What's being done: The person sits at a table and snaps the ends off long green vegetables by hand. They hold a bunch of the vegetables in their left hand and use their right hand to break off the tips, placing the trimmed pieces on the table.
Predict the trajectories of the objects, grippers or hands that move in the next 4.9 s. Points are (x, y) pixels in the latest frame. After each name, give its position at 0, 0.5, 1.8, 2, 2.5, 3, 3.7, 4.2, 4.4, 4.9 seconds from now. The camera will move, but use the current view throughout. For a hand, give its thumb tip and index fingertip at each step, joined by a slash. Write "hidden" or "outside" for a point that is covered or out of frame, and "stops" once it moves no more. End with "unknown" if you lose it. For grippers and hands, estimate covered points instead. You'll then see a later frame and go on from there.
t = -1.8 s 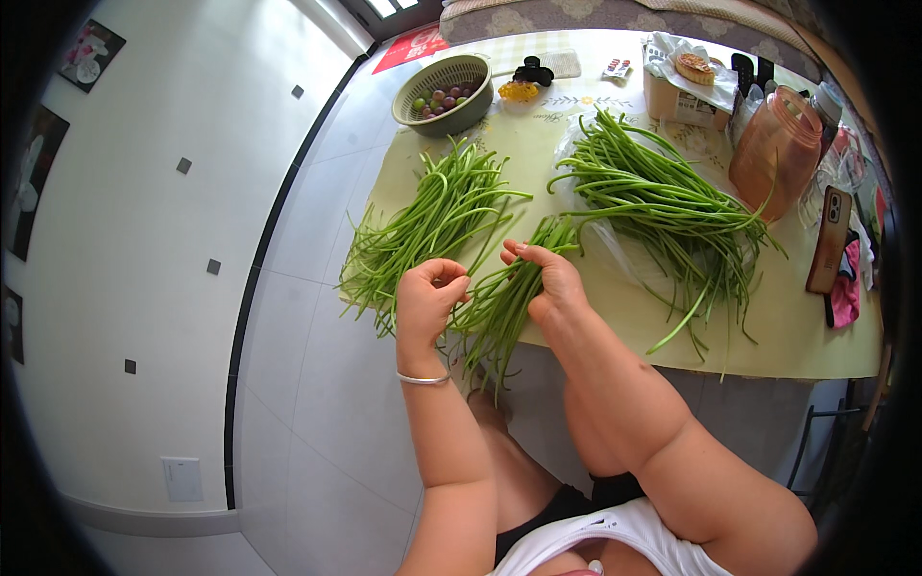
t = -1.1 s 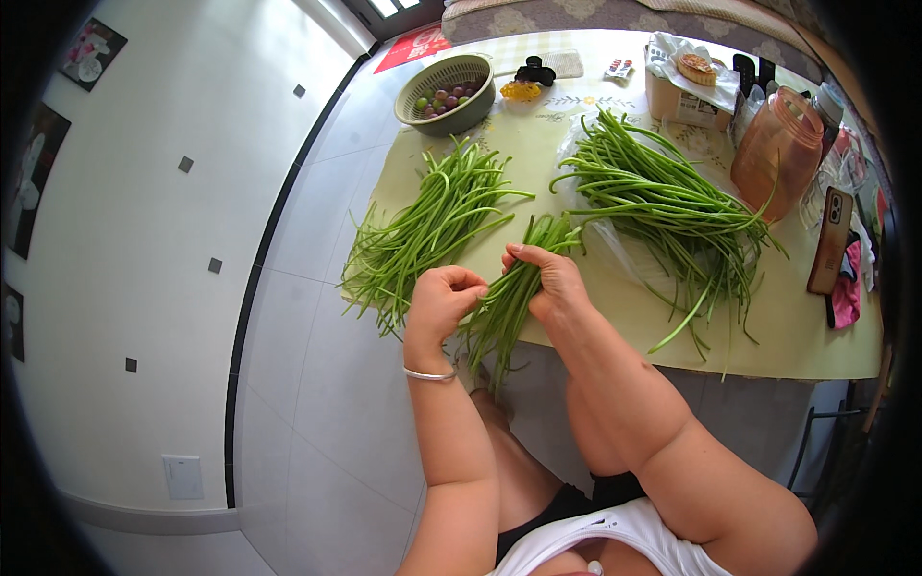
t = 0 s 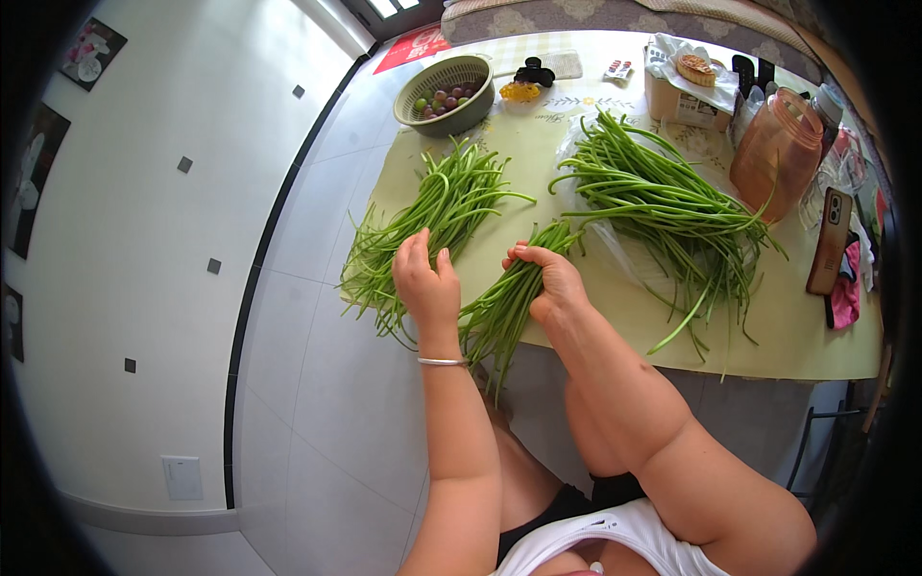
single long green stem: hidden hidden (490, 241) (489, 241) (474, 254) (462, 272) (474, 281) hidden hidden hidden
single long green stem: hidden hidden hidden hidden hidden hidden (419, 237) (491, 243) (493, 248) (488, 283)
left hand: (438, 250)/(423, 230) (442, 252)/(438, 246) (487, 254)/(469, 232) (490, 255)/(466, 236) (464, 260)/(456, 253) (442, 275)/(440, 265) (410, 255)/(405, 239) (493, 254)/(491, 234) (480, 258)/(479, 238) (452, 270)/(451, 260)
right hand: (517, 248)/(521, 245) (516, 249)/(520, 246) (515, 249)/(518, 244) (516, 249)/(518, 244) (515, 250)/(518, 246) (519, 244)/(519, 243) (511, 247)/(514, 241) (502, 250)/(503, 248) (511, 246)/(508, 246) (519, 243)/(511, 242)

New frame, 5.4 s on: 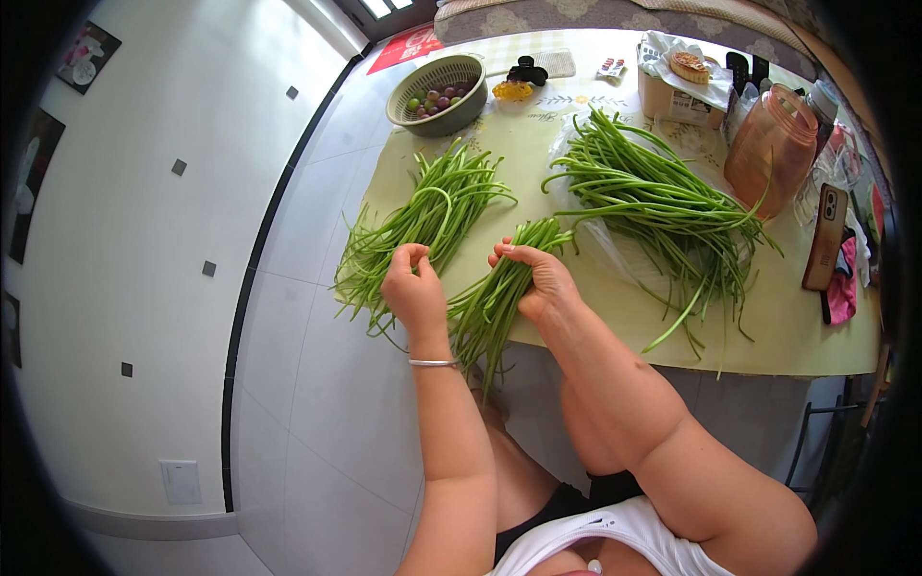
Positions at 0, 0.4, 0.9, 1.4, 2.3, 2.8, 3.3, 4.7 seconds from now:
green stem with hooked end: (441, 230) (444, 240) (476, 282) (489, 278) hidden hidden hidden hidden
left hand: (429, 256)/(422, 246) (437, 265)/(432, 254) (459, 302)/(460, 291) (478, 273)/(469, 264) (459, 302)/(460, 300) (468, 307)/(468, 308) (449, 266)/(433, 246) (439, 241)/(433, 235)

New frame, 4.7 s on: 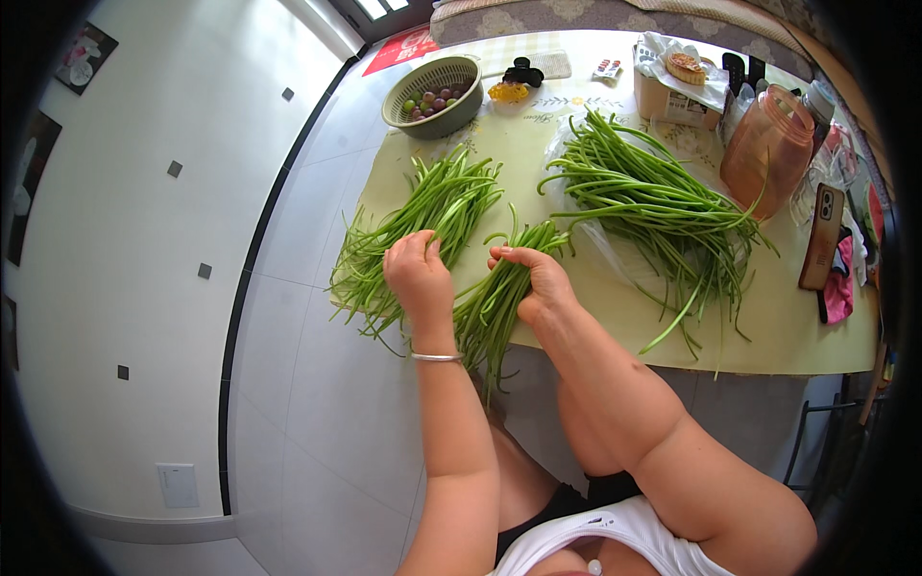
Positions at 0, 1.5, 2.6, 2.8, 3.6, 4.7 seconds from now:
single long green stem: (444, 228) (476, 272) hidden hidden hidden hidden
left hand: (435, 243)/(429, 236) (460, 285)/(464, 284) (484, 270)/(467, 258) (481, 271)/(469, 265) (469, 280)/(475, 265) (430, 264)/(426, 260)

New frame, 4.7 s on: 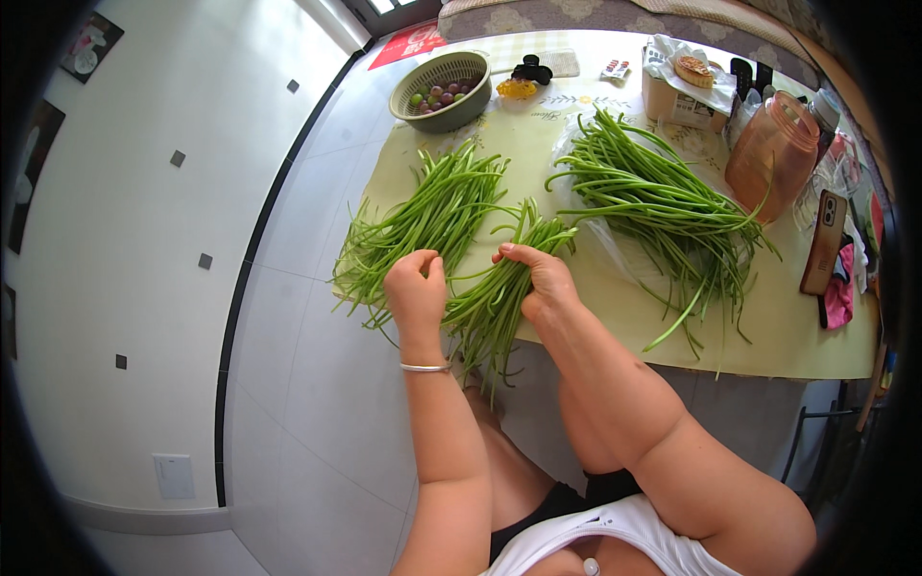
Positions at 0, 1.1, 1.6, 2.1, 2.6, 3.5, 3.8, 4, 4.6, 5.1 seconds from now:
single long green stem: hidden hidden hidden hidden hidden (451, 235) (442, 235) (441, 241) (477, 274) hidden
left hand: (437, 257)/(432, 252) (402, 269)/(390, 259) (472, 253)/(476, 209) (474, 249)/(476, 237) (495, 247)/(494, 242) (446, 250)/(441, 246) (434, 249)/(431, 245) (431, 254)/(435, 249) (458, 293)/(458, 291) (478, 254)/(486, 243)

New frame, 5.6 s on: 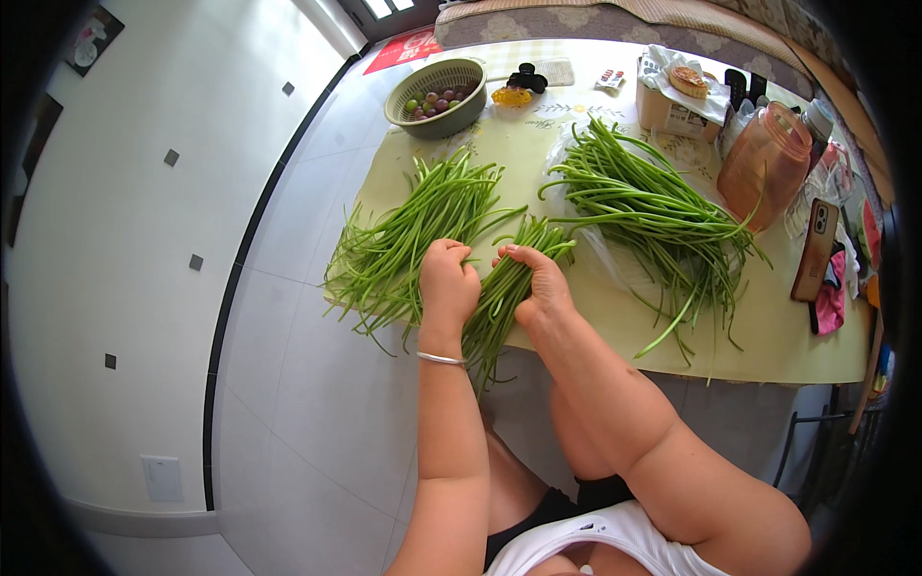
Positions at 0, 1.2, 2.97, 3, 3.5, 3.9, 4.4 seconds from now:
left hand: (461, 264)/(467, 249) (415, 267)/(406, 264) (444, 266)/(439, 263) (445, 268)/(440, 265) (450, 251)/(446, 254) (459, 250)/(452, 243) (438, 260)/(433, 257)

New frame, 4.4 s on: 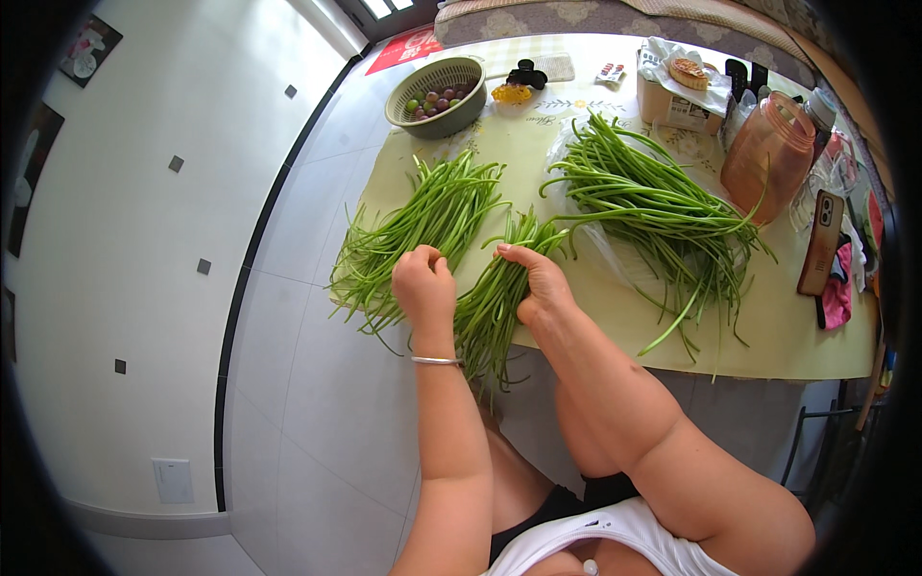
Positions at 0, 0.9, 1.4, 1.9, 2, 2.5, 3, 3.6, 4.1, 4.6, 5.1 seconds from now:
long curved green stem: (442, 245) (464, 255) (475, 268) hidden hidden hidden hidden hidden hidden hidden hidden
left hand: (440, 261)/(435, 257) (443, 280)/(446, 262) (448, 287)/(452, 278) (443, 264)/(441, 260) (451, 263)/(449, 255) (465, 262)/(458, 242) (458, 257)/(462, 232) (463, 260)/(467, 230) (464, 264)/(469, 229) (458, 249)/(453, 247) (482, 266)/(475, 263)
right hand: (501, 246)/(499, 249) (507, 245)/(497, 242) (513, 242)/(503, 235) (513, 243)/(513, 242) stops

